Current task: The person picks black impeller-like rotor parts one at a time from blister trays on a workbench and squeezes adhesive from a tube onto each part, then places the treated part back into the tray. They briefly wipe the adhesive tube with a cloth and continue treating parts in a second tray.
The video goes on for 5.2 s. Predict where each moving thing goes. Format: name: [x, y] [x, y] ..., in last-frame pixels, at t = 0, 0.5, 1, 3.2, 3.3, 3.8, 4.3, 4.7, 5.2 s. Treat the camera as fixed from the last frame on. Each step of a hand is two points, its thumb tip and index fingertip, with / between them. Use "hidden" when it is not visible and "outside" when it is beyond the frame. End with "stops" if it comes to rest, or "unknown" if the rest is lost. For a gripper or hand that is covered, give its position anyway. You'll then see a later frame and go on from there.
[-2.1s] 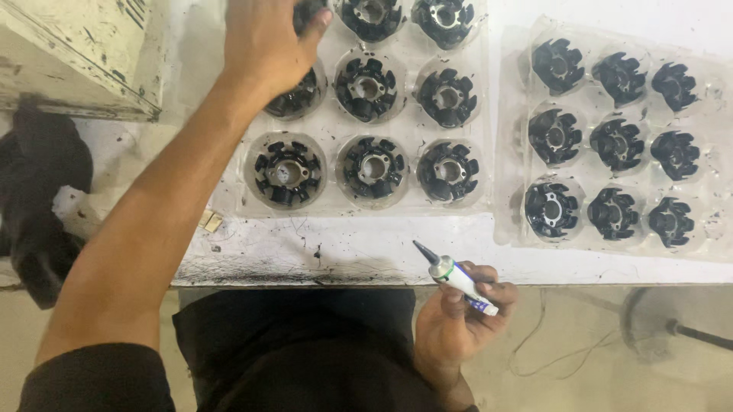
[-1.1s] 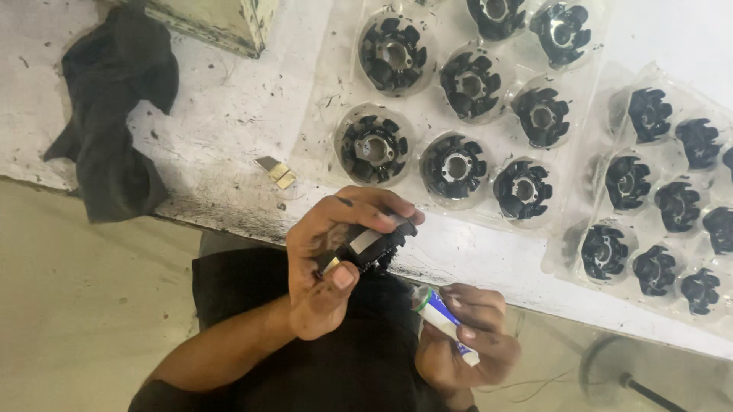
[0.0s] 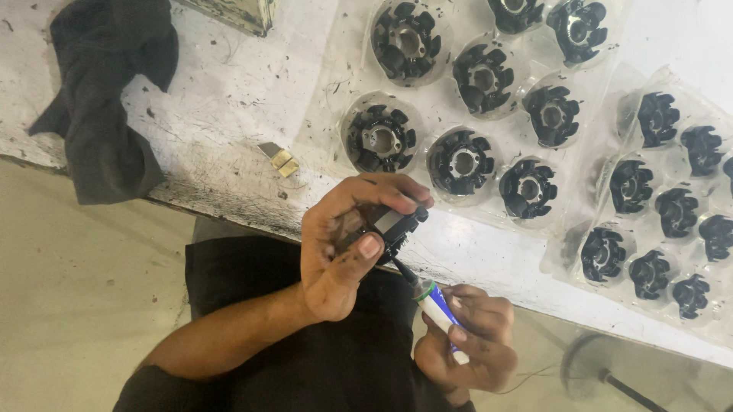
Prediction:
white and blue adhesive tube: [439, 311] [460, 299] [450, 302] [410, 262] [417, 274] [461, 285] [435, 304] [424, 307] [424, 309]
black rotor with metal hub: [384, 232] [365, 229] [370, 234] outside stops
black rotor with metal hub: hidden hidden hidden hidden outside [385, 191] [387, 242] [380, 245] [384, 239]
left hand: [373, 239]/[399, 213] [314, 211]/[363, 178] [324, 209]/[373, 183] outside outside/[449, 11] [361, 223]/[386, 133] [377, 248]/[407, 217] [380, 252]/[405, 223] [382, 242]/[407, 216]
right hand: [434, 300]/[462, 326] [448, 293]/[490, 313] [442, 294]/[478, 319] [402, 267]/[424, 280] [406, 272]/[429, 286] [455, 293]/[483, 298] [437, 303]/[465, 314] [428, 302]/[448, 325] [433, 308]/[447, 327]

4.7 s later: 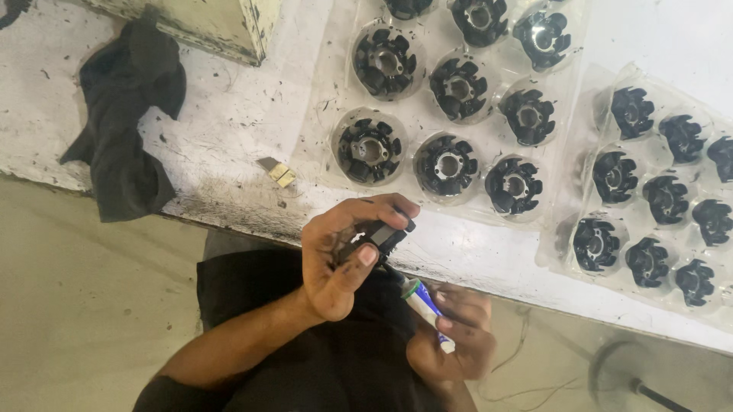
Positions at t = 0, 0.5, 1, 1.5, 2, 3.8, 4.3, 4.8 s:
white and blue adhesive tube: [424, 306] [423, 307] [425, 306] [436, 307] [433, 300] [390, 266] [399, 256] [450, 259]
black rotor with metal hub: [373, 241] [375, 235] [374, 236] [367, 239] [366, 234] hidden outside outside
black rotor with metal hub: [479, 16] [479, 16] [479, 16] [479, 16] [479, 16] [479, 16] [492, 30] [434, 200]
left hand: [372, 247]/[396, 222] [375, 239]/[398, 216] [361, 231]/[386, 210] [324, 219]/[366, 195] [327, 213]/[366, 195] outside [487, 56]/[474, 22] [389, 233]/[393, 152]
right hand: [428, 300]/[447, 320] [433, 306]/[446, 323] [421, 298]/[448, 321] [436, 301]/[464, 320] [427, 294]/[456, 312] [392, 278]/[397, 279] [398, 259]/[408, 268] [443, 265]/[466, 265]

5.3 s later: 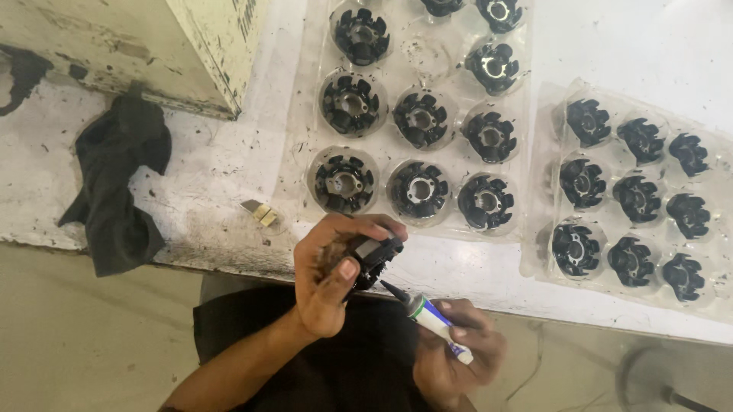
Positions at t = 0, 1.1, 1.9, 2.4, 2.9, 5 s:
white and blue adhesive tube: [433, 319] [421, 327] [438, 314] [427, 311] [422, 310] [411, 284]
black rotor with metal hub: [366, 257] [356, 254] [349, 248] [354, 250] [354, 251] [428, 62]
black rotor with metal hub: [441, 5] hidden hidden hidden hidden [448, 30]
left hand: [350, 261]/[375, 231] [359, 261]/[381, 234] [316, 232]/[355, 213] [321, 232]/[362, 218] [321, 230]/[365, 219] [468, 42]/[440, 48]
right hand: [426, 320]/[458, 329] [420, 321]/[445, 341] [426, 309]/[463, 325] [425, 304]/[452, 323] [417, 300]/[446, 318] [405, 286]/[427, 294]

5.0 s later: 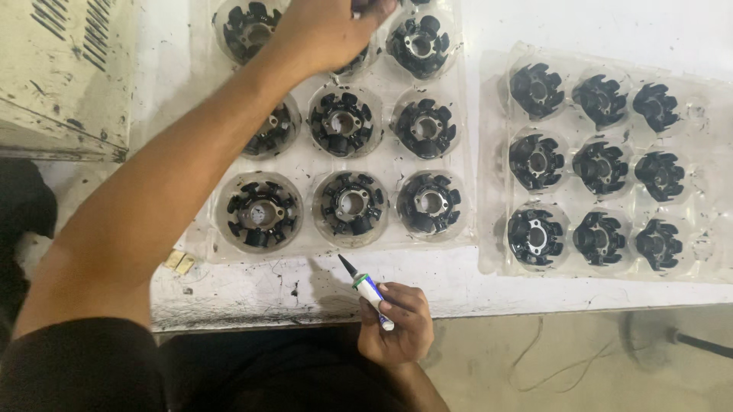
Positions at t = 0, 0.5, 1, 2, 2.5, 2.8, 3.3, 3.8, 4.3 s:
white and blue adhesive tube: [370, 294] [383, 269] [393, 250] [380, 350] [368, 353] [371, 353] [373, 354] [385, 352] [378, 346]
black rotor with metal hub: [361, 6] [303, 263] [285, 251] [283, 309] [289, 312] [294, 302] [297, 296] [296, 291] [311, 287]
left hand: [389, 15]/[365, 24] [274, 298]/[287, 223] [220, 277]/[279, 212] [269, 341]/[292, 292] [267, 336]/[300, 291] [260, 329]/[302, 288] [260, 320]/[298, 282] [229, 293]/[272, 249] [253, 276]/[295, 247]
right hand: [365, 296]/[387, 303] [381, 273]/[402, 280] [388, 254]/[408, 261] [374, 347]/[408, 363] [367, 352]/[387, 369] [383, 348]/[393, 367] [381, 348]/[392, 367] [376, 343]/[409, 362] [374, 338]/[400, 359]

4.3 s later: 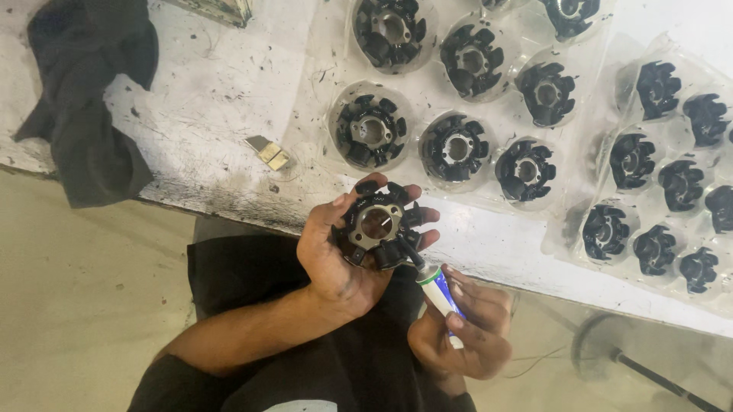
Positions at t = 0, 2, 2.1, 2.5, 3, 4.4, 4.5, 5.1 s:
white and blue adhesive tube: [440, 296] [392, 254] [393, 251] [404, 242] [453, 256] [438, 296] stops
black rotor with metal hub: [377, 224] hidden hidden outside stops
black rotor with metal hub: [570, 9] [570, 9] [570, 9] [579, 14] [487, 172] [399, 232] [398, 228] [391, 216]
right hand: [436, 288]/[462, 313] [383, 258]/[403, 271] [385, 254]/[405, 267] [397, 243]/[417, 257] [446, 262]/[473, 269] [435, 286]/[463, 313] stops

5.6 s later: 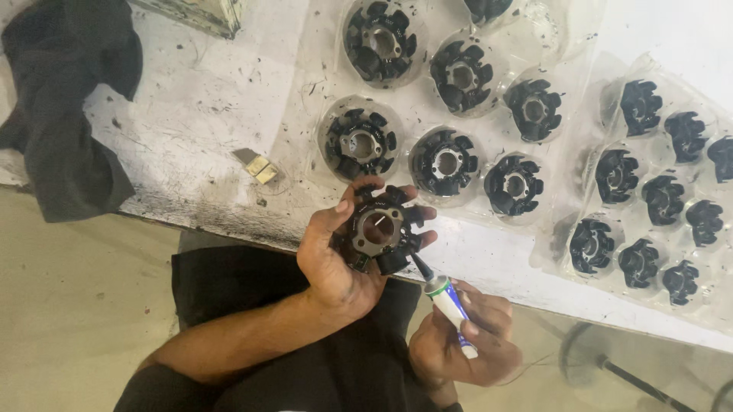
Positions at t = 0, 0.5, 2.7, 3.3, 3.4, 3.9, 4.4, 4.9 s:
white and blue adhesive tube: [450, 306] [440, 302] [415, 274] [480, 251] [469, 249] [451, 279] [428, 312] [431, 324]
black rotor with metal hub: [379, 229] [378, 231] [553, 32] stops
black rotor with metal hub: hidden hidden hidden [409, 244] [411, 254] [365, 205] [381, 250] [377, 272]
right hand: [446, 291]/[472, 320] [437, 293]/[462, 319] [408, 276]/[428, 291] [481, 265]/[498, 257] [472, 262]/[486, 249] [451, 289]/[472, 281] [422, 312]/[455, 329] [423, 319]/[450, 344]

